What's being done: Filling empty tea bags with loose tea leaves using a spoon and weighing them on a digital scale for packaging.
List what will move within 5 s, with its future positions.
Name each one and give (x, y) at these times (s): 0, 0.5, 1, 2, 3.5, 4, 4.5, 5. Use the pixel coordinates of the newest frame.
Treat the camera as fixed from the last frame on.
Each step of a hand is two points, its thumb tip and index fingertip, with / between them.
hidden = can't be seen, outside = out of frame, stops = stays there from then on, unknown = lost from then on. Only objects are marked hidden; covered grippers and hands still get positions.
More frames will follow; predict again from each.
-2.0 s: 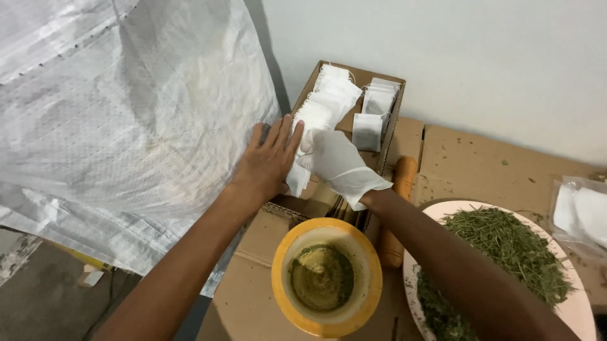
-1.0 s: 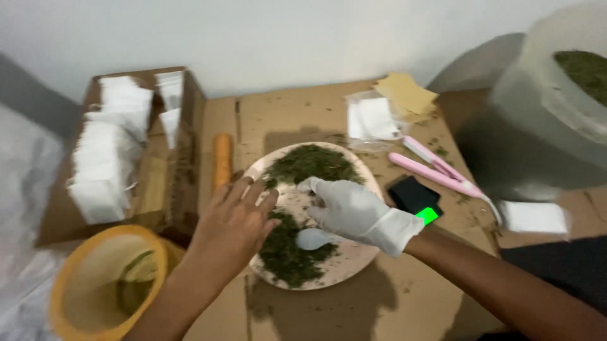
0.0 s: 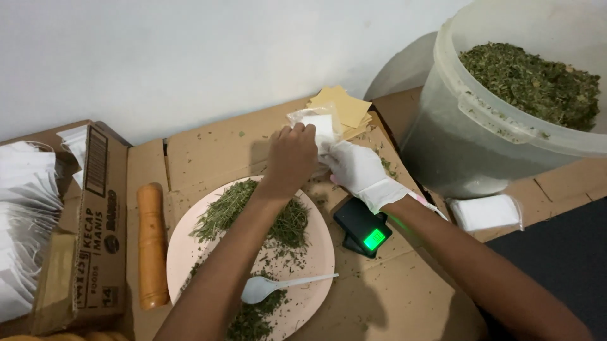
white tea bag: hidden (319, 137) (319, 152) (234, 237) (249, 246) (240, 262) (251, 258) (252, 260)
left hand: (306, 144)/(307, 145) (304, 148)/(309, 144) (315, 160)/(326, 137) (237, 226)/(233, 227) (246, 252)/(249, 245) (240, 273)/(257, 249) (252, 269)/(259, 249) (252, 270)/(255, 253)
right hand: (329, 175)/(330, 151) (327, 169)/(334, 154) (327, 161)/(326, 142) (250, 220)/(252, 226) (249, 256)/(247, 240) (246, 271)/(240, 254) (247, 278)/(239, 261) (249, 287)/(250, 268)

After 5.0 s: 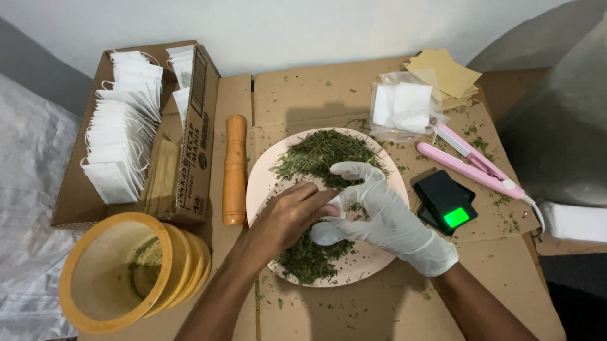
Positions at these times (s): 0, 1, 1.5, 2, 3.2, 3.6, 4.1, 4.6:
white plastic spoon: (340, 233) (340, 233) (340, 233) (342, 224) (368, 191) (362, 218) (361, 207) (377, 173)
white tea bag: (335, 206) (329, 202) (327, 198) (312, 187) (301, 185) (307, 190) (308, 192) (311, 193)
left hand: (331, 215)/(337, 199) (338, 223)/(337, 185) (334, 213)/(336, 182) (320, 199)/(318, 170) (311, 195)/(307, 167) (317, 204)/(311, 173) (315, 205)/(314, 178) (320, 211)/(313, 176)
right hand: (329, 228)/(332, 212) (324, 208)/(324, 191) (320, 202)/(322, 188) (362, 237)/(364, 223) (386, 168)/(378, 177) (367, 183)/(363, 205) (373, 180)/(364, 197) (400, 150)/(387, 155)

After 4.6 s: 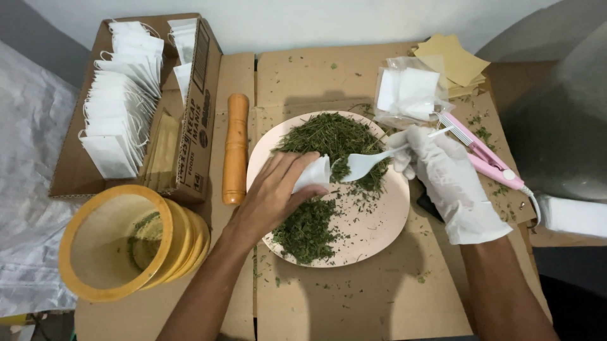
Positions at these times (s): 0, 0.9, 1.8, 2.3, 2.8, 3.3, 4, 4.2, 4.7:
white plastic spoon: (381, 156) (357, 156) (350, 200) (383, 158) (346, 153) (329, 152) (333, 159) (361, 149) (357, 208)
left hand: (322, 192)/(317, 157) (318, 189)/(311, 156) (321, 185)/(315, 155) (317, 187)/(314, 154) (320, 190)/(316, 158) (318, 187)/(311, 154) (318, 183)/(313, 145) (312, 180)/(311, 148) (316, 179)/(316, 149)
right hand: (406, 133)/(392, 138) (368, 144)/(358, 140) (362, 173)/(355, 187) (412, 134)/(391, 147) (359, 128)/(353, 142) (330, 131)/(327, 145) (343, 151)/(338, 158) (375, 127)/(362, 148) (360, 177)/(360, 192)

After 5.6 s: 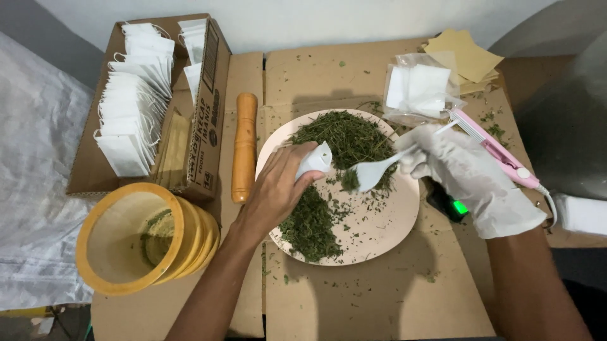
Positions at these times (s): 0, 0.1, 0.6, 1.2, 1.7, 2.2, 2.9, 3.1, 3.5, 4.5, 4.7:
white plastic spoon: (390, 161) (397, 149) (353, 147) (355, 159) (371, 172) (355, 188) (389, 148) (366, 148) (336, 156) (371, 218) (362, 217)
right hand: (410, 137)/(399, 151) (426, 120)/(410, 141) (363, 124)/(356, 138) (370, 153)/(358, 171) (387, 153)/(376, 164) (371, 165)/(362, 178) (424, 119)/(404, 136) (391, 116)/(383, 127) (343, 136)/(342, 150) (363, 240)/(360, 214) (371, 230)/(365, 226)

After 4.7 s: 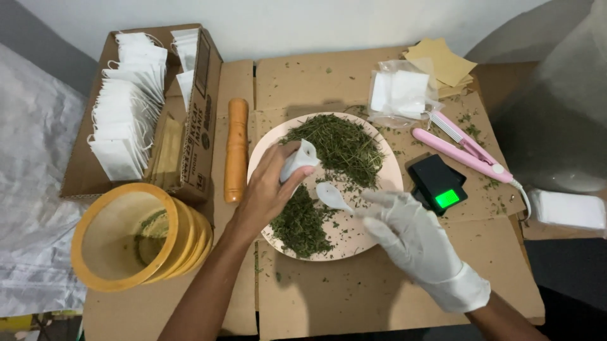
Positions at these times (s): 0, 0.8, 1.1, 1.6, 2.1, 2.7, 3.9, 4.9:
white tea bag: (299, 159) (311, 156) (324, 161) (327, 169) (327, 170) (329, 169) (332, 175) (435, 171)
left hand: (305, 175)/(297, 152) (292, 159)/(293, 149) (306, 168)/(306, 162) (309, 175)/(310, 168) (313, 179)/(314, 174) (317, 179)/(318, 178) (321, 191)/(322, 189) (304, 169)/(309, 166)
right hand: (356, 224)/(350, 221) (306, 183)/(307, 169) (310, 187)/(319, 163) (307, 199)/(310, 178) (295, 191)/(305, 178) (317, 182)/(317, 178) (340, 158)/(340, 152) (473, 146)/(491, 131)

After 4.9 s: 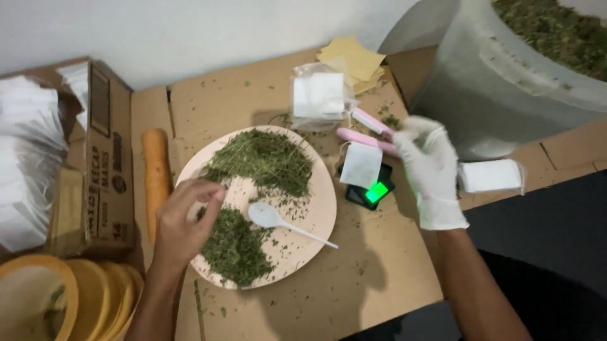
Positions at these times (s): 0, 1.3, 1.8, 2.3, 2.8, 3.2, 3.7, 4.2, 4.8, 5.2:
white tea bag: (360, 165) (365, 155) (172, 123) outside (21, 203) (41, 208) (55, 197) hidden hidden hidden
left hand: (225, 192)/(228, 189) (223, 195)/(227, 187) (173, 252)/(163, 231) outside outside (33, 251)/outside (37, 251)/outside (8, 212)/outside (284, 166)/(272, 140) (334, 122)/(331, 108)
right hand: (387, 135)/(400, 118) (381, 144)/(396, 120) (190, 115)/(195, 124) outside (36, 210)/(39, 199) (18, 222)/(23, 205) (39, 217)/(38, 201) (59, 174)/(49, 153) (287, 157)/(280, 141) (343, 119)/(345, 113)

